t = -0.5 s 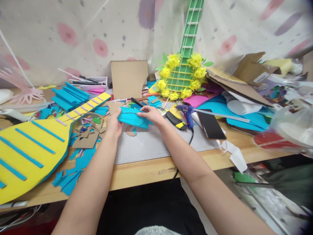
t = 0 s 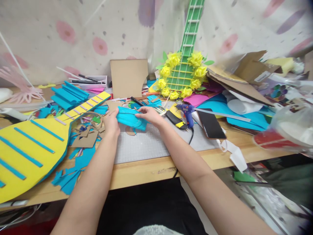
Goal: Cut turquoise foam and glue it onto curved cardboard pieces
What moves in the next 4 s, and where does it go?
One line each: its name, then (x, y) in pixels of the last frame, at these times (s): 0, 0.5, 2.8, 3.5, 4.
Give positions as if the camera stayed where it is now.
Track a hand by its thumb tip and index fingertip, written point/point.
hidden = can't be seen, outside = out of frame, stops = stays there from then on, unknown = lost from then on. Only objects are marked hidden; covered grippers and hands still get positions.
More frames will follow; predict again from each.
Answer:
white-handled scissors: (160, 110) hidden (152, 117) (154, 118) (155, 118)
left hand: (119, 107)/(117, 107) (127, 111)/(122, 108) (123, 110)/(123, 107) (126, 110)/(125, 108) (127, 111)/(126, 108)
right hand: (135, 115)/(137, 114) (139, 110)/(142, 111) (149, 122)/(154, 126) (151, 124)/(156, 125) (151, 123)/(157, 124)

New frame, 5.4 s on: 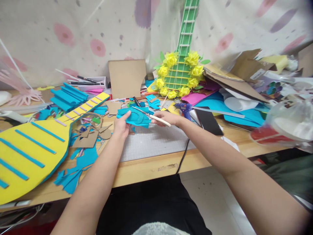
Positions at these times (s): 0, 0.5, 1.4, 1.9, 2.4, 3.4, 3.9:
turquoise foam piece: (135, 117) (137, 118) (137, 119) (137, 121) (136, 122) (138, 123) (139, 125)
left hand: (132, 112)/(129, 109) (136, 111)/(131, 109) (136, 112)/(131, 110) (137, 114)/(132, 110) (137, 114)/(132, 110) (139, 116)/(135, 110) (141, 117)/(137, 112)

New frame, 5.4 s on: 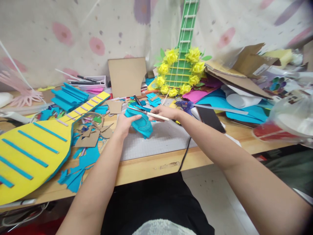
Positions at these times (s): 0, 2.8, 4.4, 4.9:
turquoise foam piece: (140, 123) (126, 102) hidden (129, 107)
white-handled scissors: (151, 114) (154, 107) (144, 114) (150, 115)
left hand: (142, 115)/(138, 110) (127, 110)/(129, 106) unknown
right hand: (148, 120)/(154, 120) (145, 110)/(150, 110) (138, 115)/(142, 121) (145, 119)/(151, 123)

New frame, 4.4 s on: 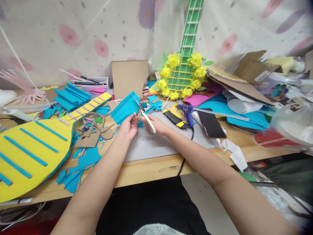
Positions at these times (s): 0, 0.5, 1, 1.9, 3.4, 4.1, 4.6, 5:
white-handled scissors: (145, 116) (151, 118) (150, 117) (153, 116) (159, 118) stops
right hand: (139, 117)/(142, 123) (146, 122)/(151, 125) (146, 119)/(150, 123) (149, 120)/(154, 122) (156, 122)/(160, 125) (155, 123)/(159, 124) (156, 124)/(161, 124) (157, 123)/(161, 126)

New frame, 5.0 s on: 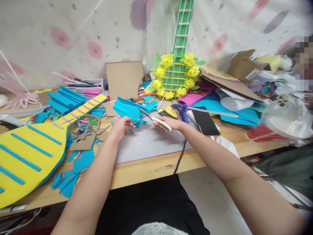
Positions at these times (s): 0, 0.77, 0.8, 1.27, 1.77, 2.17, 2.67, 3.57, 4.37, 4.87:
turquoise foam piece: (128, 110) (133, 115) (134, 115) (143, 121) (140, 124) (134, 119) (135, 121) (138, 123) (137, 121) (136, 121)
white-handled scissors: (154, 119) (155, 108) (155, 108) (150, 102) (143, 106) (147, 115) (146, 117) (148, 117) (147, 116) (148, 114)
left hand: (131, 118)/(128, 118) (125, 114)/(125, 112) (126, 114)/(127, 112) (126, 114)/(123, 107) (137, 116)/(134, 114) (130, 113)/(127, 111) (131, 115)/(129, 112) (134, 116)/(130, 114) (134, 115)/(131, 113) (133, 116)/(129, 114)
right hand: (151, 123)/(156, 126) (146, 109)/(148, 114) (146, 108)/(147, 113) (145, 116)/(149, 109) (141, 118)/(143, 111) (145, 123)/(148, 119) (146, 127)/(150, 120) (148, 127)/(153, 118) (147, 125)/(153, 117) (148, 122)/(154, 116)

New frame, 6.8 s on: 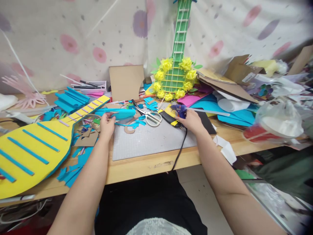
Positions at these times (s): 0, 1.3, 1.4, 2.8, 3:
turquoise foam piece: (119, 114) (122, 115) (123, 116) (124, 112) (125, 112)
blue hot glue gun: (180, 110) (138, 105) (138, 106) (144, 111) (144, 111)
left hand: (115, 116)/(113, 114) (127, 122)/(125, 119) (127, 121)/(125, 119) (121, 116)/(120, 116) (122, 116)/(121, 116)
right hand: (176, 117)/(184, 114) (136, 108)/(133, 111) (137, 110)/(134, 113) (141, 114)/(145, 118) (140, 115)/(144, 119)

